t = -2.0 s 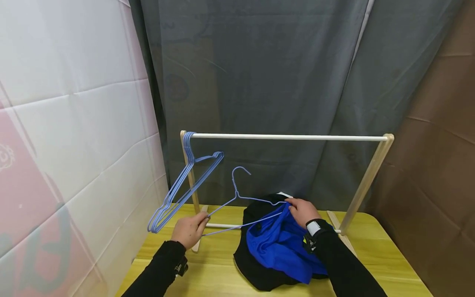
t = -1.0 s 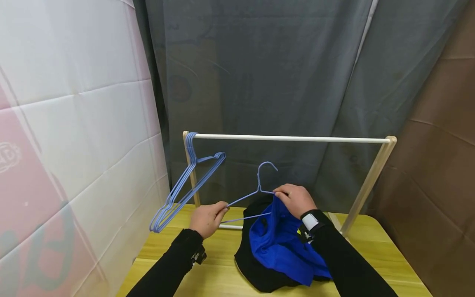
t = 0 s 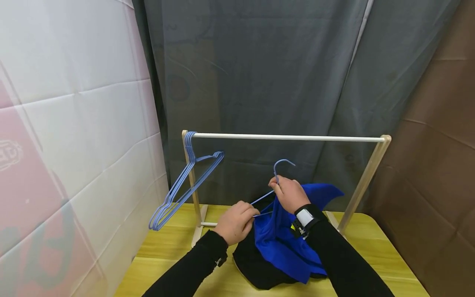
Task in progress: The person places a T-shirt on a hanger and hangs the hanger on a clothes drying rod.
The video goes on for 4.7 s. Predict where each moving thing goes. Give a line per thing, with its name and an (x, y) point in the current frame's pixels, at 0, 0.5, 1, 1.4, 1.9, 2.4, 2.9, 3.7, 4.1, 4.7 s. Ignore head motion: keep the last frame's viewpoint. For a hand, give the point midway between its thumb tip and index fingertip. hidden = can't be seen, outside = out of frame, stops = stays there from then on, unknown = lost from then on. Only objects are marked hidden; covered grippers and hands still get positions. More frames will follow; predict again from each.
light blue wire hanger: (272, 198) (276, 198) (291, 199) (299, 198) (294, 201) (286, 204) (282, 200) (293, 200) (292, 200) (289, 195)
blue T-shirt: (291, 235) (293, 235) (298, 235) (302, 235) (301, 234) (293, 238) (287, 236) (292, 236) stops
left hand: (261, 216) (270, 232) (256, 234) (251, 232) (259, 225) (267, 216) (281, 203) (266, 217) (267, 216) (261, 211)
right hand: (275, 184) (281, 183) (295, 183) (303, 185) (298, 190) (289, 194) (282, 193) (293, 190) (292, 190) (310, 196)

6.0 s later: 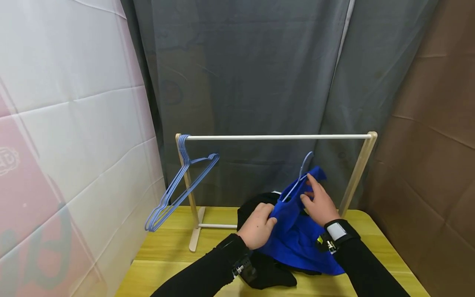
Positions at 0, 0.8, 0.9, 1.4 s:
light blue wire hanger: (298, 185) (334, 167) (338, 166) (344, 167)
blue T-shirt: (297, 229) (318, 228) (321, 228) (331, 226)
left hand: (282, 216) (333, 204) (338, 201) (350, 194)
right hand: (311, 184) (338, 159) (343, 159) (348, 165)

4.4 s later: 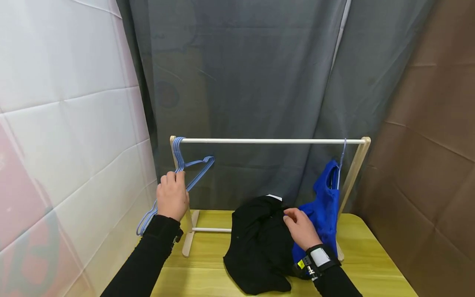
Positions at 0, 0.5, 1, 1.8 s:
light blue wire hanger: hidden (188, 174) (195, 173) (201, 172)
left hand: (189, 180) (181, 185) (190, 191) (196, 191)

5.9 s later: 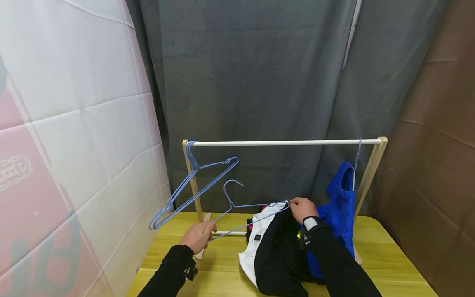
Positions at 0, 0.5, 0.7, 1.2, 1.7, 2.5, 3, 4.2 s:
light blue wire hanger: (236, 216) (239, 217) (242, 217) (247, 213) (249, 212) (255, 205) (265, 207) (270, 207)
left hand: (221, 228) (223, 228) (226, 227) (232, 224) (233, 223) (246, 220) (254, 224) (259, 251)
right hand: (295, 203) (295, 203) (291, 202) (284, 203) (282, 201) (262, 197) (268, 199) (275, 197)

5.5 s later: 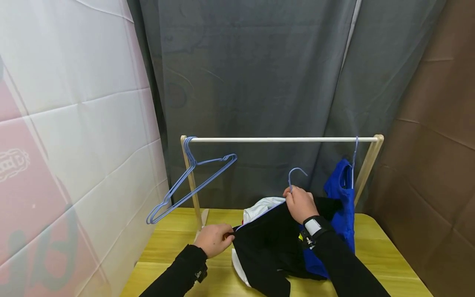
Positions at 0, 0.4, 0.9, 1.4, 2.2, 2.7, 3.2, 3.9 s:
light blue wire hanger: (288, 202) (284, 203) (278, 207) (272, 208) (276, 206) (278, 204) (280, 205) (278, 198)
left hand: (239, 237) (239, 231) (252, 227) (268, 225) (263, 230) (261, 227) (259, 229) (266, 228)
right hand: (291, 193) (287, 193) (282, 198) (276, 201) (279, 198) (287, 196) (307, 196) (297, 187)

